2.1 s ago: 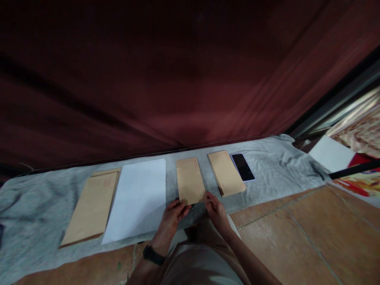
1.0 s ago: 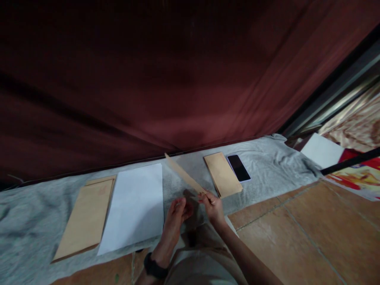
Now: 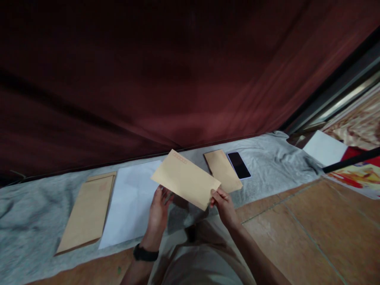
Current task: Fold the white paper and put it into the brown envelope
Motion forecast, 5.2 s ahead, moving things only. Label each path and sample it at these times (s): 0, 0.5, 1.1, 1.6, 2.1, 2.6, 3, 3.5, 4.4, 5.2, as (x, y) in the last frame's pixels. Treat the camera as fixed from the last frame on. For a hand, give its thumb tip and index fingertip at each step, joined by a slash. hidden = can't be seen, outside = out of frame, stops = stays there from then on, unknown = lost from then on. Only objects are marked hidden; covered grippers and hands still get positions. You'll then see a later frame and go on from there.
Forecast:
brown envelope: (186, 180) (181, 193) (202, 176) (223, 168) (224, 168) (223, 169) stops
left hand: (160, 187)/(164, 186) (157, 185)/(160, 181) (194, 186)/(194, 187) (226, 189)/(223, 188) (225, 187)/(222, 186) (223, 188)/(219, 185) (221, 189)/(217, 182) (220, 189)/(214, 177) (222, 196)/(226, 190) (227, 197)/(228, 193)
right hand: (212, 190)/(211, 200) (203, 207)/(204, 212) (221, 195)/(218, 199) (239, 183)/(237, 191) (245, 185)/(242, 187) (242, 185)/(239, 182) stops

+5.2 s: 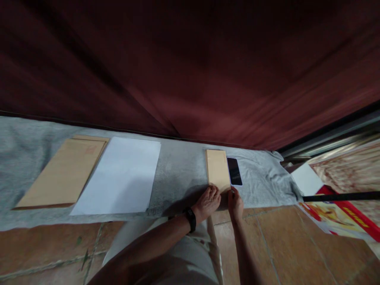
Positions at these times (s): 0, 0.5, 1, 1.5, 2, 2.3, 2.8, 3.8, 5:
white paper sheet: (122, 175) (122, 175) (122, 175) (122, 175) (126, 178) (141, 185) (179, 187) (180, 185) (182, 179)
left hand: (217, 199)/(218, 195) (217, 199)/(218, 194) (185, 201)/(191, 194) (149, 214)/(138, 194) (142, 208)/(148, 198) (159, 209)/(168, 199) (154, 194)/(159, 183) (149, 183)/(157, 176) (164, 191)/(168, 182)
right hand: (231, 192)/(230, 188) (231, 192)/(231, 188) (236, 196)/(238, 191) (181, 196)/(176, 191) (180, 197)/(175, 191) (187, 187)/(181, 185) (195, 188)/(193, 187) (198, 188)/(196, 189) (199, 181)/(198, 175)

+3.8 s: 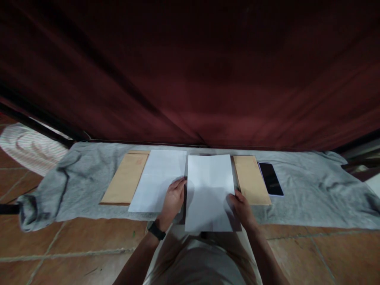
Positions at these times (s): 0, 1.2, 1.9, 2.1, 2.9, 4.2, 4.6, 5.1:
white paper sheet: (211, 191) (212, 185) (211, 185) (210, 186) (208, 186) (211, 180) stops
left hand: (183, 188)/(189, 182) (196, 196)/(199, 188) (209, 180)/(210, 169) (208, 179)/(209, 168) (204, 172)/(204, 163) (197, 206)/(213, 200) (194, 206)/(210, 197) (201, 209)/(211, 197)
right hand: (229, 195)/(227, 195) (230, 187)/(228, 181) (210, 178)/(210, 169) (210, 178)/(212, 169) (214, 177)/(219, 167) (231, 217)/(225, 204) (231, 212)/(224, 198) (231, 224)/(229, 209)

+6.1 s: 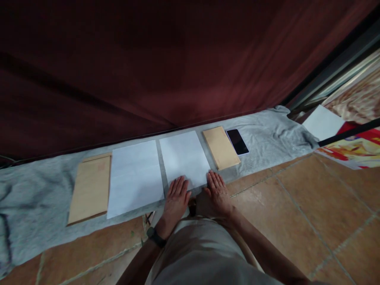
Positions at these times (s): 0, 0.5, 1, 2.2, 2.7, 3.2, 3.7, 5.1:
white paper sheet: (185, 161) (185, 161) (185, 161) (185, 161) (185, 161) (185, 161) (185, 161) (188, 175)
left hand: (190, 192)/(191, 181) (189, 185)/(185, 173) (193, 172)/(188, 161) (185, 181)/(179, 169) (198, 164)/(192, 152) (186, 165)/(178, 155) (185, 195)/(185, 181) (170, 195)/(174, 193)
right hand: (206, 189)/(207, 175) (206, 189)/(207, 176) (206, 190)/(206, 176) (198, 181)/(199, 168) (202, 183)/(202, 170) (202, 184)/(203, 170) (203, 185)/(205, 171) (212, 185)/(208, 185)

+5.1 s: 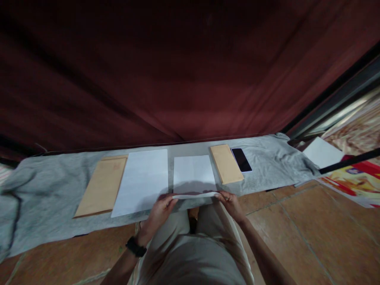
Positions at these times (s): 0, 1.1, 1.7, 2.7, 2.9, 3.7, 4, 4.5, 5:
white paper sheet: (194, 184) (190, 174) (189, 171) stops
left hand: (177, 200)/(179, 200) (173, 174)/(171, 177) (173, 170)/(170, 171) (172, 173)/(171, 176) (172, 173)/(169, 174) (172, 171)/(169, 172) (172, 172)/(170, 173) (173, 172)/(171, 172) (172, 173)/(171, 169)
right hand: (216, 196)/(213, 197) (209, 172)/(207, 177) (207, 168)/(209, 173) (206, 166)/(208, 170) (205, 165)/(208, 169) (206, 167)/(207, 169) (205, 167)/(208, 168) (204, 168)/(205, 161) (193, 175)/(196, 164)

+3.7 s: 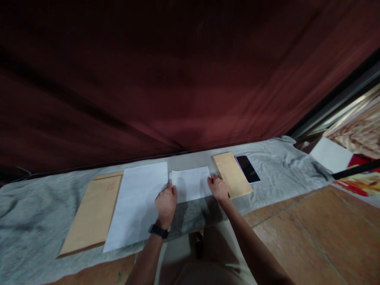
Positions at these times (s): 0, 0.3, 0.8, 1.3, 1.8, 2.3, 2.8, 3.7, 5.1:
left hand: (173, 188)/(170, 188) (174, 188)/(171, 189) (174, 189)/(173, 188) (174, 191)/(172, 185) (193, 199)/(190, 187) (193, 200)/(185, 187) (194, 200)/(186, 188) (197, 186)/(190, 175) (197, 184)/(193, 174)
right hand: (210, 179)/(212, 181) (209, 179)/(212, 179) (208, 181)/(209, 173) (197, 190)/(199, 177) (198, 189)/(200, 177) (208, 183)/(211, 175) (212, 180)/(211, 180) (212, 180)/(213, 178) (201, 182)/(203, 172)

